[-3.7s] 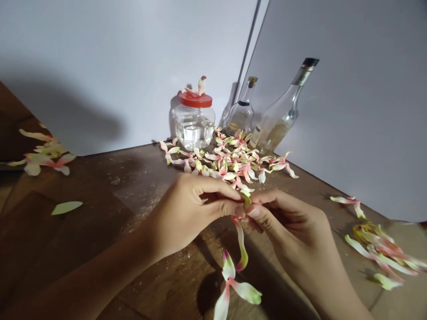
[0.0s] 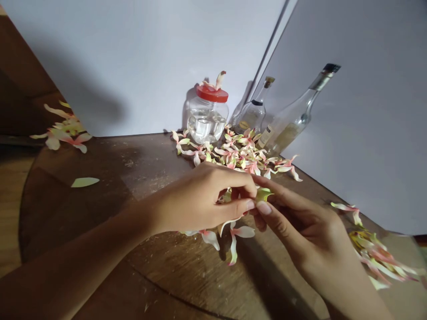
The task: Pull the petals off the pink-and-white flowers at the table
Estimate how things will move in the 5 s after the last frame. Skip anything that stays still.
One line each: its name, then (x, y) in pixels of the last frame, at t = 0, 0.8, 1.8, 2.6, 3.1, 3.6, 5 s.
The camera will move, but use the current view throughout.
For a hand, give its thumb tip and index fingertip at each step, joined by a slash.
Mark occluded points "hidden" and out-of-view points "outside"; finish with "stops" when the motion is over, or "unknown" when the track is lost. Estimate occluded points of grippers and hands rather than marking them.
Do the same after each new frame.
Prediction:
pink-and-white flower with green tips: (252, 203) (270, 195) (246, 202) (250, 201) (250, 205) (312, 193) (245, 278)
pale pink three-petal flower: hidden hidden hidden hidden hidden (215, 177) (225, 225)
left hand: (250, 203)/(249, 210) (210, 162)/(199, 171) (257, 203)/(256, 201) (259, 205)/(244, 207) (253, 196)/(241, 211) (221, 155)/(212, 171) (215, 202)/(216, 204)
right hand: (257, 208)/(250, 177) (275, 191)/(277, 176) (256, 202)/(252, 189) (255, 204)/(254, 183) (259, 208)/(271, 177) (335, 193)/(337, 180) (234, 209)/(229, 197)

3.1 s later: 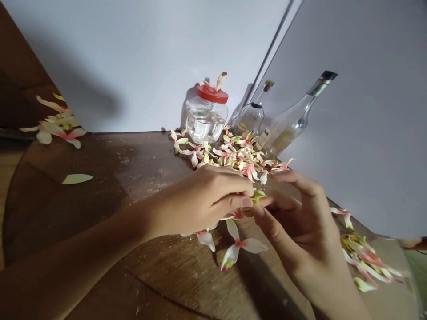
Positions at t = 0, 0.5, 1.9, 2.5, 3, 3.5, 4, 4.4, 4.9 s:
pink-and-white flower with green tips: (247, 206) (307, 196) (240, 280) stops
pale pink three-petal flower: hidden (213, 177) (222, 226) stops
pink-and-white layered flower: hidden hidden hidden (239, 177) (233, 191) (238, 200) (237, 203) (252, 185) (297, 189)
left hand: (251, 198)/(238, 212) (220, 155)/(211, 171) (212, 203)/(213, 205) (223, 178)/(226, 175) (243, 199)/(248, 190) (242, 198)/(240, 194) (231, 201)/(224, 211) (193, 137)/(183, 154) (145, 111)/(149, 119)
right hand: (257, 210)/(269, 179) (330, 196)/(333, 183) (230, 210)/(226, 198) (244, 198)/(242, 184) (242, 206)/(235, 199) (247, 204)/(253, 196) (236, 212)/(236, 188) (264, 196)/(263, 194) (310, 194)/(302, 190)

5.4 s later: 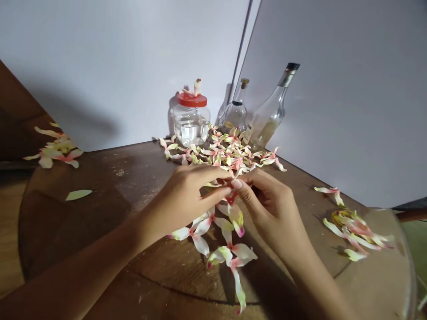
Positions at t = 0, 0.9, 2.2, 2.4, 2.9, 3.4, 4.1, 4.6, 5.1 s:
pink-and-white layered flower: (232, 199) (226, 199) (223, 200) (223, 203) (246, 181) (225, 190) (223, 206) (224, 198) (263, 183)
pink-and-white flower piece: hidden hidden hidden hidden (197, 181) (196, 217) stops
left hand: (227, 187)/(233, 181) (227, 189)/(225, 189) (222, 184)/(225, 189) (211, 174)/(214, 179) (201, 157)/(207, 160) (208, 179)/(218, 170) (230, 204)/(228, 201) (205, 163)/(205, 170) (185, 146)/(185, 150)
right hand: (231, 183)/(230, 193) (232, 189)/(229, 201) (226, 192)/(229, 204) (226, 192)/(234, 210) (254, 174)/(248, 184) (237, 190)/(235, 183) (228, 195)/(231, 188) (231, 192)/(233, 178) (273, 180)/(297, 176)

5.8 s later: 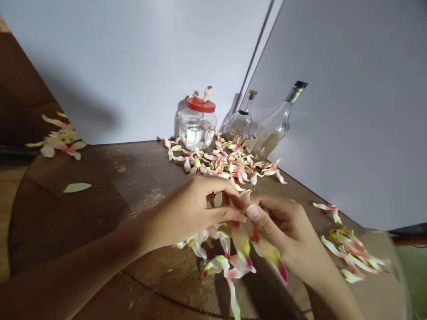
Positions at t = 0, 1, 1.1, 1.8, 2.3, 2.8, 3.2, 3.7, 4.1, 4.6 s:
pink-and-white layered flower: (252, 229) (243, 232) (244, 234) (241, 216) (236, 201) (235, 201) (233, 202) (230, 195) (227, 194) (239, 191)
left hand: (247, 214)/(244, 209) (230, 204)/(229, 209) (213, 186)/(212, 191) (234, 208)/(232, 195) (232, 198)/(233, 194) (243, 204)/(238, 204) (235, 198)/(233, 198) (220, 202)/(222, 207) (223, 197)/(224, 205) (182, 148)/(182, 154)
right hand: (243, 206)/(249, 231) (233, 207)/(246, 229) (239, 208)/(254, 238) (250, 200)/(245, 219) (242, 201)/(242, 191) (243, 206)/(247, 199) (240, 204)/(246, 196) (235, 197)/(233, 181) (231, 194)/(232, 181) (245, 194)/(251, 181)

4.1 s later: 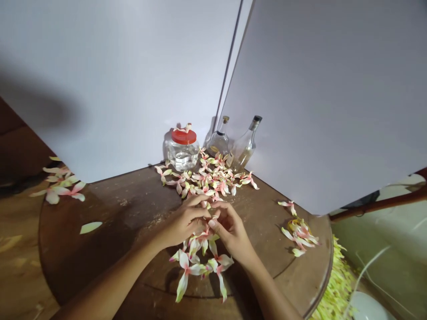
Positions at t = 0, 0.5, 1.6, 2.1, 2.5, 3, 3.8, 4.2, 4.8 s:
pink-and-white layered flower: (210, 218) (214, 212) (209, 218) (209, 218) (217, 211) (229, 205) (220, 213) (213, 217) (214, 218)
left hand: (208, 220)/(209, 224) (174, 187)/(175, 192) (212, 220)/(210, 219) (212, 218)/(211, 218) (185, 194)/(186, 195) (195, 208)/(192, 209) (218, 228)/(218, 219) (216, 222)/(216, 221) (220, 228)/(217, 224)
right hand: (211, 221)/(212, 208) (222, 216)/(226, 205) (212, 219)/(211, 230) (211, 220)/(212, 231) (222, 210)/(220, 224) (238, 204)/(230, 207) (228, 213)/(228, 203) (215, 225)/(221, 204) (219, 221)/(223, 203)

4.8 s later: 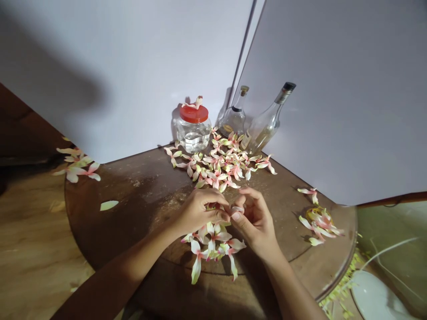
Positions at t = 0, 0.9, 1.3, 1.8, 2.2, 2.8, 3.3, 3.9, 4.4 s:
pink-and-white layered flower: (230, 212) (226, 207) (234, 203) (216, 221) (216, 221) (216, 221) hidden hidden hidden
small pink-and-white flower: hidden hidden hidden hidden (220, 183) (224, 188) (223, 202) (228, 199) (223, 214)
left hand: (234, 219)/(231, 213) (227, 213)/(225, 209) (225, 207)/(232, 204) (217, 222)/(221, 221) (211, 192)/(213, 187) (218, 195)/(223, 186) (218, 198)/(227, 195) (225, 209)/(227, 196) (220, 204)/(219, 208)
right hand: (234, 212)/(240, 192) (224, 212)/(222, 207) (236, 205)/(238, 210) (255, 192)/(249, 187) (233, 186)/(231, 181) (230, 197)/(228, 193) (222, 212)/(216, 196) (230, 206)/(224, 210) (232, 211)/(223, 190)

